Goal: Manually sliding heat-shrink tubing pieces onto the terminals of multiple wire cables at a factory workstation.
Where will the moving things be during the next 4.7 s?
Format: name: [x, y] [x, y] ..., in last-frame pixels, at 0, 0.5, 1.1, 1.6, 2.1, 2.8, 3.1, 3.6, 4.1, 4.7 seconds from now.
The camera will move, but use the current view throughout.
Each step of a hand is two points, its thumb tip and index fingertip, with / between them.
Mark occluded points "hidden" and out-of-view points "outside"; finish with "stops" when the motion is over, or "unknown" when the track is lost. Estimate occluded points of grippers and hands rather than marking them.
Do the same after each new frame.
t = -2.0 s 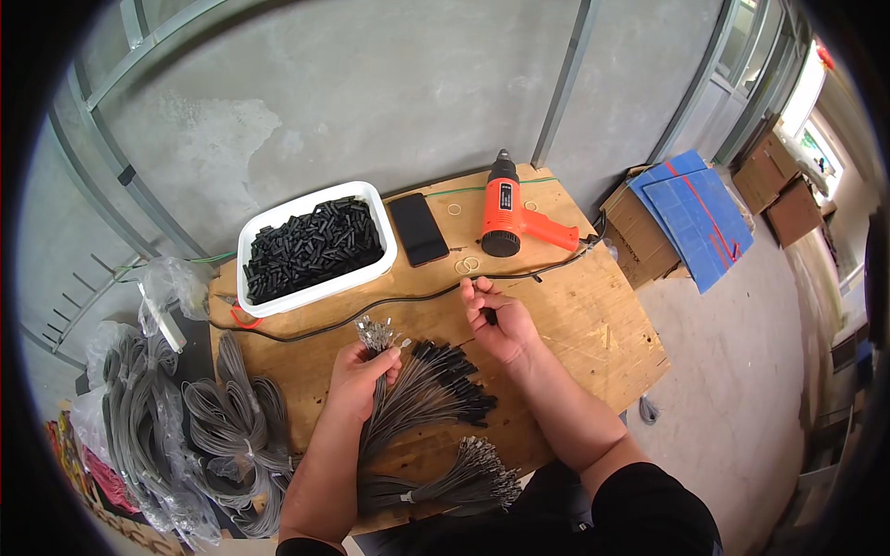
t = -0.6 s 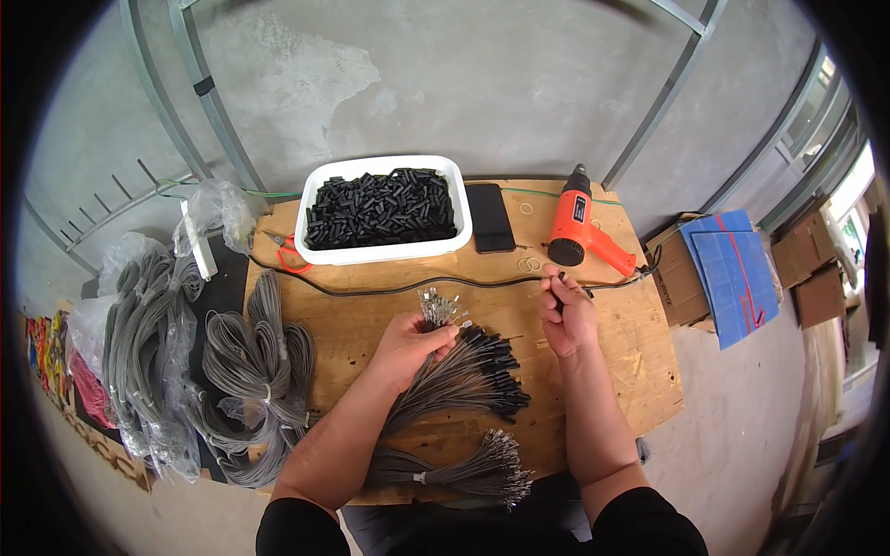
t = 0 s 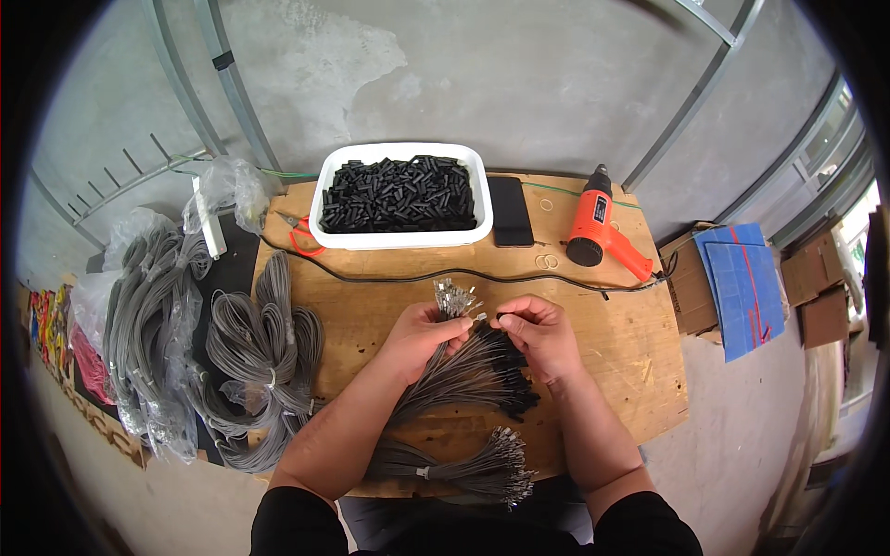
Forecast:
handful of black heat-shrink tubes: [503, 318] [495, 322] [497, 320] [493, 321] [506, 323] [500, 329] [529, 328] [530, 325] [541, 314] [527, 307]
right hand: [507, 316]/[502, 307] [501, 319]/[497, 308] [504, 318]/[501, 308] [500, 319]/[500, 313] [512, 308]/[507, 312] [507, 315]/[504, 319] [519, 307]/[513, 309] [503, 323]/[502, 321] [541, 294]/[529, 286] [533, 294]/[528, 287]

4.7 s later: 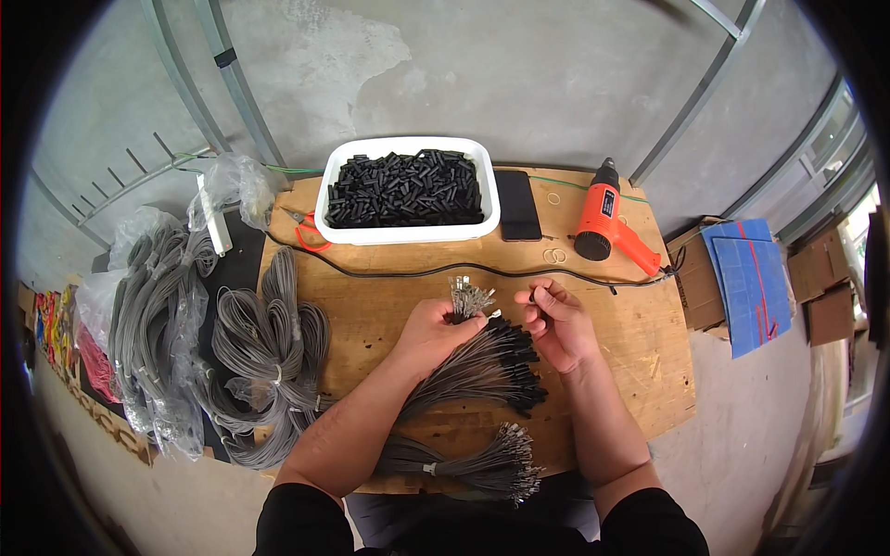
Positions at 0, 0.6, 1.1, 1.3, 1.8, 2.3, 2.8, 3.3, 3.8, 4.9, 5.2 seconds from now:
handful of black heat-shrink tubes: [535, 302] [513, 312] [510, 315] [510, 315] [508, 319] [505, 321] [515, 321] [513, 325] [533, 317] [552, 304] [545, 304]
right hand: [542, 289]/[536, 281] [523, 303]/[522, 302] [516, 309]/[513, 301] [515, 310]/[512, 302] [515, 310]/[517, 309] [513, 311]/[517, 312] [528, 302]/[525, 310] [519, 307]/[518, 315] [512, 313]/[512, 310] [551, 288]/[542, 280] [542, 291]/[529, 287]

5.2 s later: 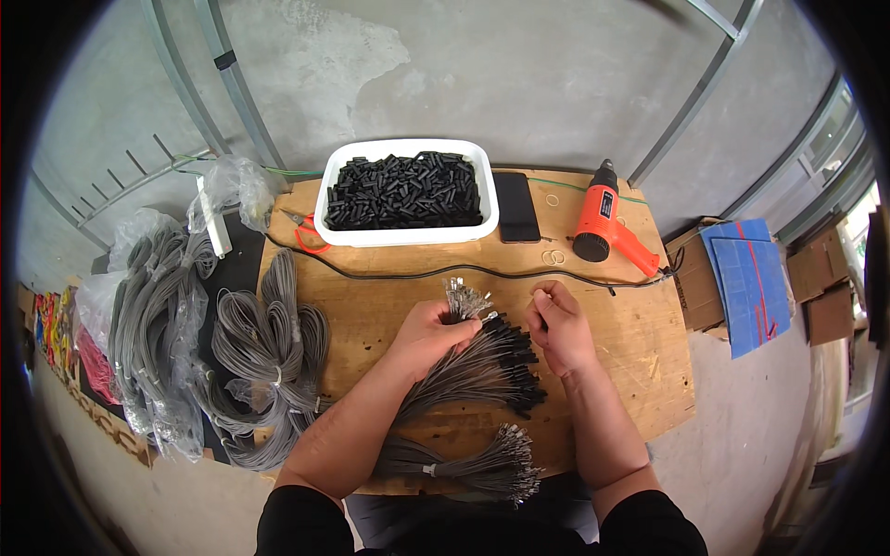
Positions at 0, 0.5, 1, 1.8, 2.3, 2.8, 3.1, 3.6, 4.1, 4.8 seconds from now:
handful of black heat-shrink tubes: [542, 306] [520, 314] [504, 316] [502, 319] [503, 317] [497, 325] [494, 327] [496, 332] [530, 322] [512, 333]
right hand: [539, 293]/[526, 289] [516, 311]/[504, 297] [506, 320]/[508, 309] [510, 316]/[507, 308] [510, 316]/[507, 308] [518, 311]/[510, 318] [513, 316]/[504, 321] [510, 317]/[500, 323] [508, 319]/[507, 315] [486, 340]/[493, 335]

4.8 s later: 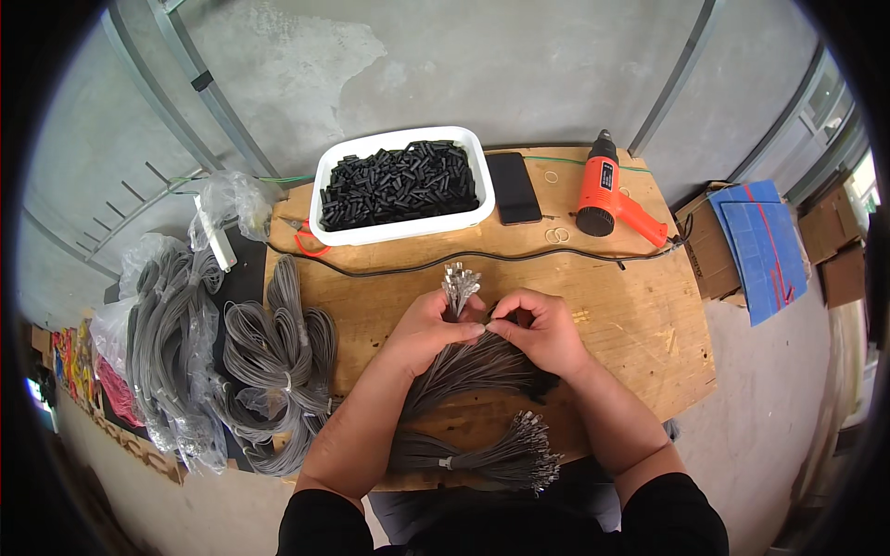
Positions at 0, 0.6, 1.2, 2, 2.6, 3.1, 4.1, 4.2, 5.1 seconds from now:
handful of black heat-shrink tubes: [520, 317] [529, 297] [537, 279] [537, 283] [502, 308] [499, 308] [498, 312] [498, 312] [498, 322]
right hand: [494, 326]/[500, 320] [512, 312]/[515, 310] [540, 279]/[529, 268] [544, 277]/[528, 270] [510, 305]/[506, 298] [509, 309]/[503, 298] [507, 309]/[507, 306] stops

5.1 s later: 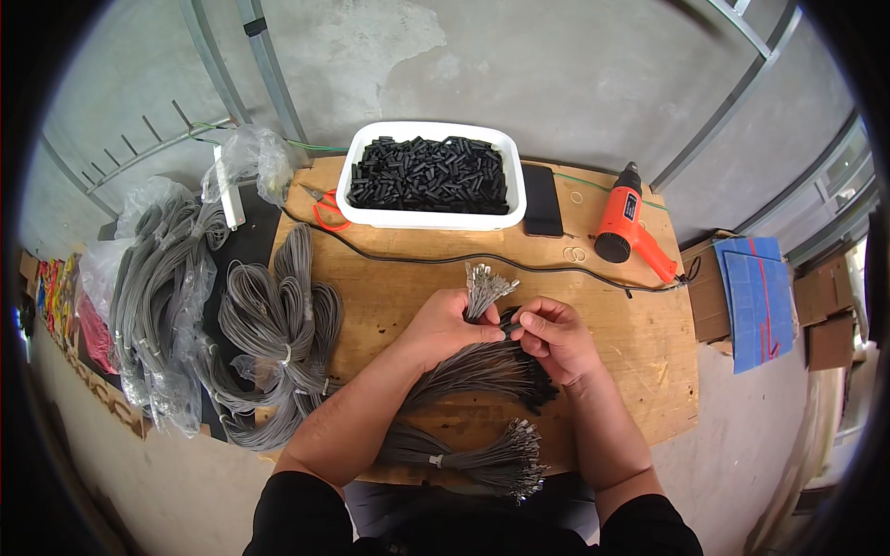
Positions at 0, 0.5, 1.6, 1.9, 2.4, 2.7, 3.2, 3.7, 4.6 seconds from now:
handful of black heat-shrink tubes: [510, 328] [511, 329] hidden hidden hidden hidden [538, 295] [522, 306] [520, 307]
left hand: [500, 336]/[494, 323] [497, 336]/[491, 322] [501, 325]/[508, 328] [505, 334]/[507, 333] [499, 317]/[501, 317] stops
right hand: [526, 314]/[521, 316] [526, 316]/[518, 319] [528, 309]/[523, 305] [530, 310]/[526, 309] [522, 314]/[521, 318] [541, 302]/[536, 297] [550, 292]/[542, 279] [533, 307]/[527, 296] [530, 308]/[524, 295]

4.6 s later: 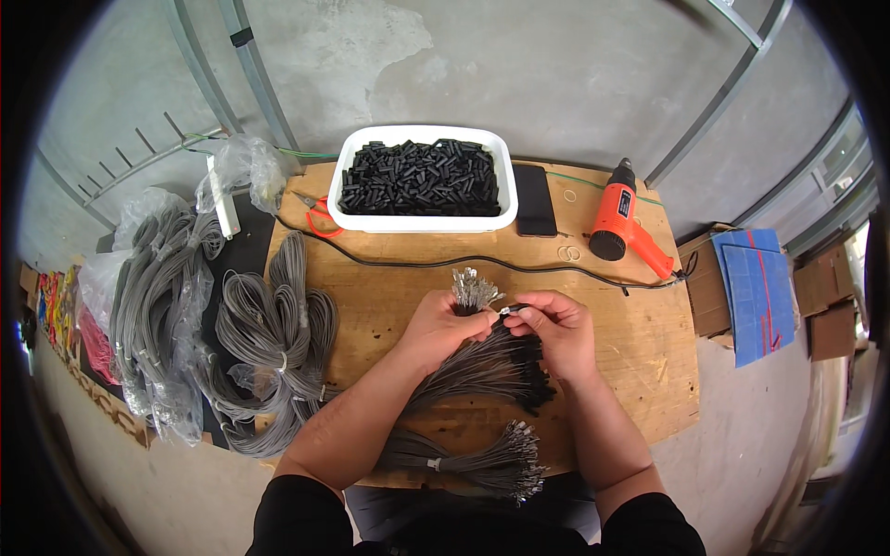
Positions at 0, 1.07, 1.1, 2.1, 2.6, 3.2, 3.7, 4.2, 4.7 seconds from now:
grey wire bundle with metal terminals: [466, 361] [465, 360] [465, 360] [465, 361] [466, 356] [450, 363] [442, 355] [465, 362] [472, 360]
left hand: [495, 316]/[490, 318] [495, 318]/[493, 319] [495, 318]/[494, 319] [495, 322]/[495, 321] [492, 318]/[495, 315] [476, 300]/[484, 299] [481, 309]/[490, 301] [491, 303]/[497, 297] [494, 307]/[497, 304]
right hand: [525, 310]/[518, 297] [541, 302]/[532, 301] [542, 300]/[532, 302] [530, 306]/[518, 310] [555, 287]/[548, 290] [503, 336]/[503, 327] [468, 452]/[447, 457] [539, 389]/[527, 417] [447, 206]/[447, 165]

